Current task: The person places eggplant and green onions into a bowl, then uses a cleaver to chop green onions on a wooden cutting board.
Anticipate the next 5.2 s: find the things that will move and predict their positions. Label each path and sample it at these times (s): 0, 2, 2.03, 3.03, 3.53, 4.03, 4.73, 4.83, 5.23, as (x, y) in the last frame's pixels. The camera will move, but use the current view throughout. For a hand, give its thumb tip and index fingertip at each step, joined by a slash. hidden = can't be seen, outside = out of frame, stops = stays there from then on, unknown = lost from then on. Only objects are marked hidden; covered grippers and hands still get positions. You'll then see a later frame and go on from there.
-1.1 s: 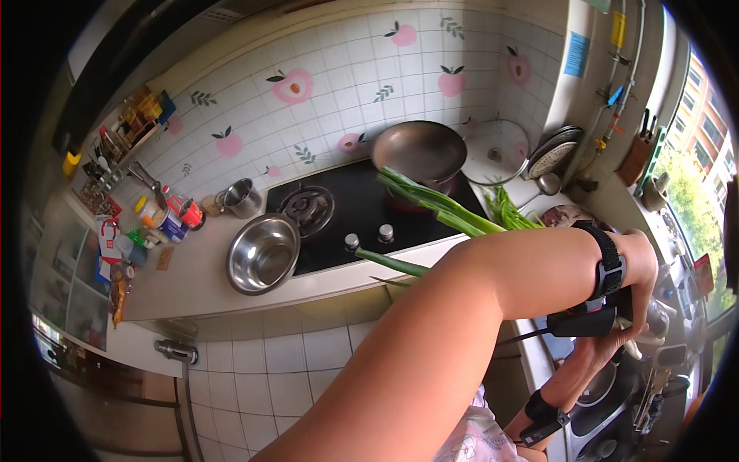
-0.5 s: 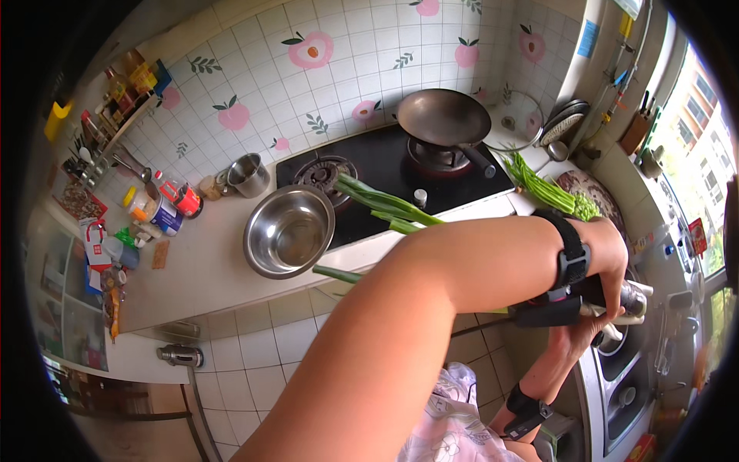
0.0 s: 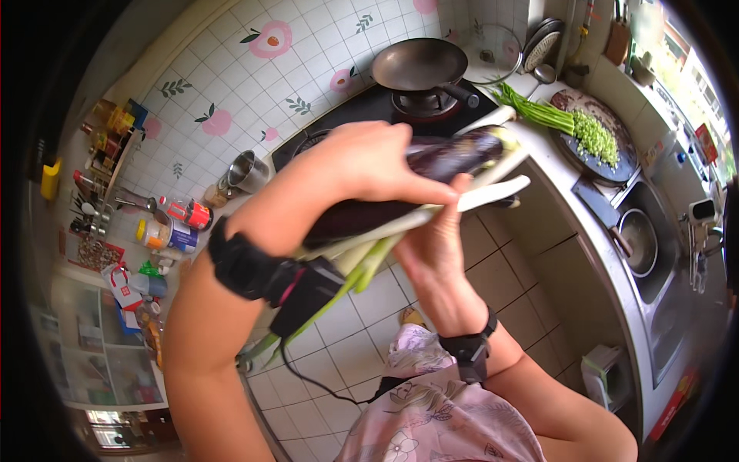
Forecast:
large stainless steel bowl: (295, 209) (295, 209) (295, 209) (329, 210) (272, 226) (259, 220) stops
bunch of purple eggplants: (410, 185) (310, 215) (312, 214) (307, 214) (256, 238) (249, 229) (257, 236) (258, 237) (254, 228)
bunch of long green onions with white stalks: (375, 243) (287, 226) (288, 226) (276, 226) (232, 247) (231, 230) (239, 231) (240, 232) (233, 228)
left hand: (442, 205)/(389, 159) (307, 215)/(310, 183) (309, 216)/(312, 184) (318, 235)/(339, 201) (271, 245)/(282, 221) (269, 245)/(266, 214) (214, 227)/(212, 222) (214, 229)/(215, 227) (216, 226)/(215, 219)
right hand: (472, 182)/(409, 158) (321, 203)/(305, 199) (322, 204)/(308, 199) (358, 236)/(367, 232) (302, 245)/(306, 244) (276, 245)/(281, 244) stops

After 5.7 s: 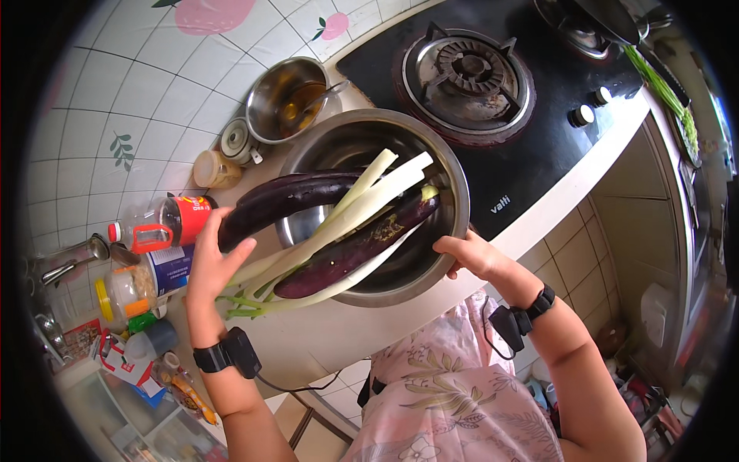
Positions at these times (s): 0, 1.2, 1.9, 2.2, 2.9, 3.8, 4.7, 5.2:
large stainless steel bowl: (374, 208) (373, 208) (373, 208) (373, 208) (373, 208) (379, 208) (345, 241) (346, 242)
bunch of purple eggplants: (323, 216) (310, 234) stops
bunch of long green onions with white stalks: (312, 246) (308, 248) (305, 252) (292, 262) (286, 251) (271, 258) (237, 259) (247, 258)
left hand: (249, 240)/(231, 211) (234, 322)/(248, 303) (225, 300)/(232, 267) (222, 299)/(228, 282) (199, 297)/(206, 268) (211, 309)/(210, 281) (170, 277)/(171, 255) (190, 316)/(184, 303)
right hand: (433, 243)/(427, 248) (444, 225)/(439, 161) (379, 223)/(371, 214) (376, 220)/(371, 206) (393, 205)/(390, 176) (451, 197)/(450, 191) (404, 267)/(401, 262) (408, 262)/(409, 250)

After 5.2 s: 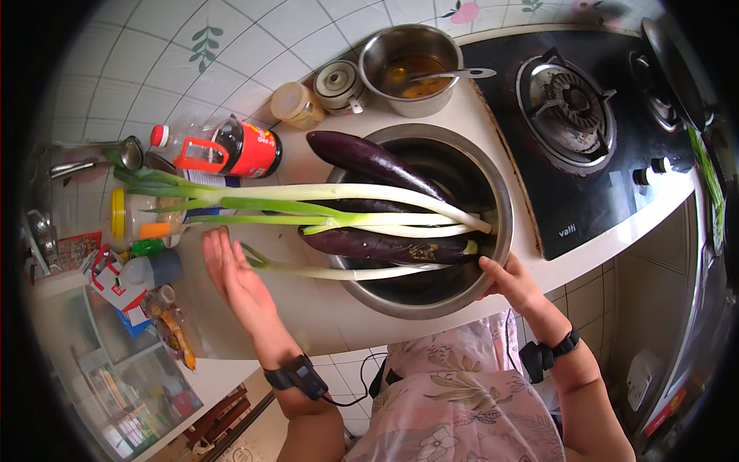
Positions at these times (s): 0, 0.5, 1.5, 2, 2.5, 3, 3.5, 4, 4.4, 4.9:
large stainless steel bowl: (418, 221) (420, 220) (415, 220) (411, 217) (413, 221) (400, 235) (424, 270) (424, 270) hidden hidden
left hand: (222, 255)/(216, 238) (261, 272)/(266, 257) (272, 256)/(259, 240) (303, 280)/(301, 262) (376, 283)/(382, 280) (353, 279)/(353, 277) (375, 292)/(388, 297) (537, 313)/(538, 311) (584, 281)/(582, 281) (649, 250)/(641, 246)
right hand: (482, 258)/(477, 246) (485, 254)/(475, 253) (482, 263)/(479, 249) (678, 343)/(691, 309) unknown

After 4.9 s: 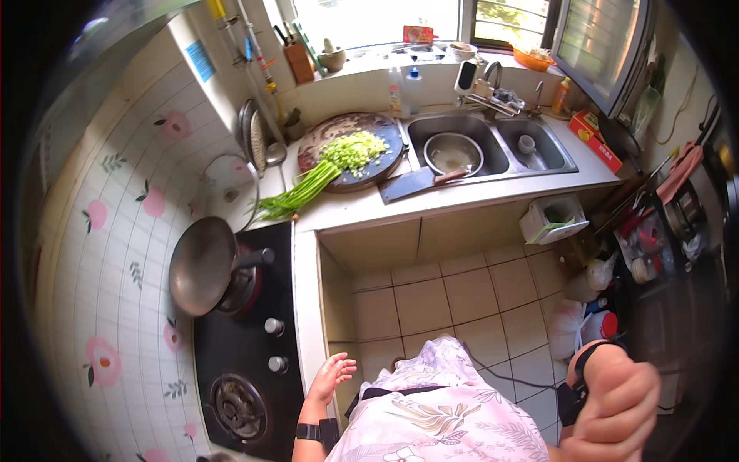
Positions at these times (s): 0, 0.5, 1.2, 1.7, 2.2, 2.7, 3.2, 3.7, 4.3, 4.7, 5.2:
cleaver with wooden handle: (416, 182) (416, 182) (411, 182) (418, 138) (383, 125) (357, 117) (352, 118) stops
left hand: (341, 359)/(346, 354) (348, 290)/(348, 288) (319, 187)/(313, 182) (341, 178)/(326, 150) (365, 167)/(344, 146) (370, 173)/(356, 147) (370, 169)/(346, 144) (358, 156)/(331, 150) (332, 141)/(323, 143) (331, 151)/(321, 157) (331, 140)/(326, 145)

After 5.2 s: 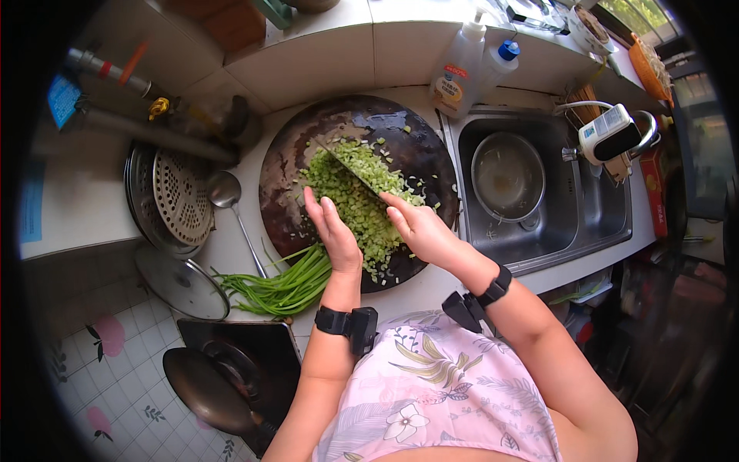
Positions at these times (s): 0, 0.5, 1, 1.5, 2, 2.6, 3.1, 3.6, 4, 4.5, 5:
left hand: (322, 200)/(309, 186) (308, 199)/(296, 193) (303, 187)/(300, 169) (307, 174)/(318, 166) (301, 200)/(300, 186) (321, 188)/(320, 167) (294, 192)/(290, 185) (309, 202)/(307, 182) (300, 189)/(297, 182) (297, 215)/(296, 202) (311, 200)/(316, 187)

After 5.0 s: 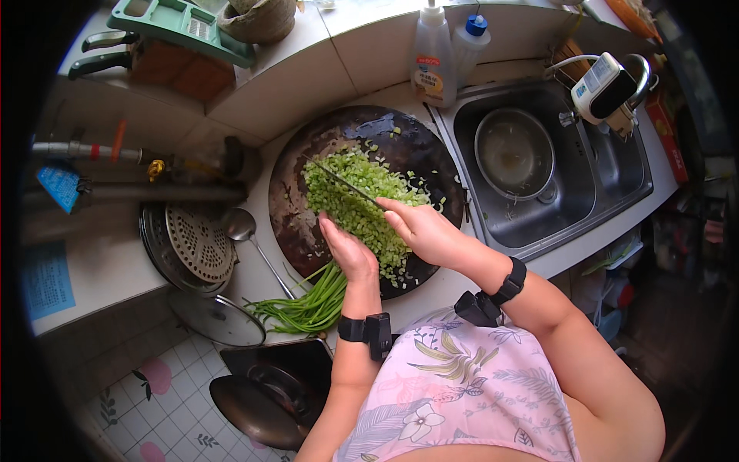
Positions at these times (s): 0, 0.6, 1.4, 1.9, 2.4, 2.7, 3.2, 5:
cleaver with wooden handle: (351, 187) (344, 183) (356, 187) (395, 138) (374, 159) (358, 171) (355, 179) (395, 171)
pile of chopped green vegetables: (366, 204) (363, 208) (366, 210) (368, 208) (361, 208) (353, 211) (350, 212) (367, 200)
left hand: (318, 221)/(322, 206) (307, 242)/(306, 227) (320, 239)/(306, 223) (320, 253)/(306, 233) (320, 256)/(310, 237) (321, 261)/(311, 242) (323, 263)/(305, 245) (404, 225)/(350, 230)
right hand: (387, 217)/(380, 201) (383, 217)/(379, 204) (388, 217)/(382, 202) (431, 175)/(426, 162) (409, 191)/(406, 179) (396, 200)/(391, 187) (393, 207)/(388, 192) (444, 196)/(429, 183)

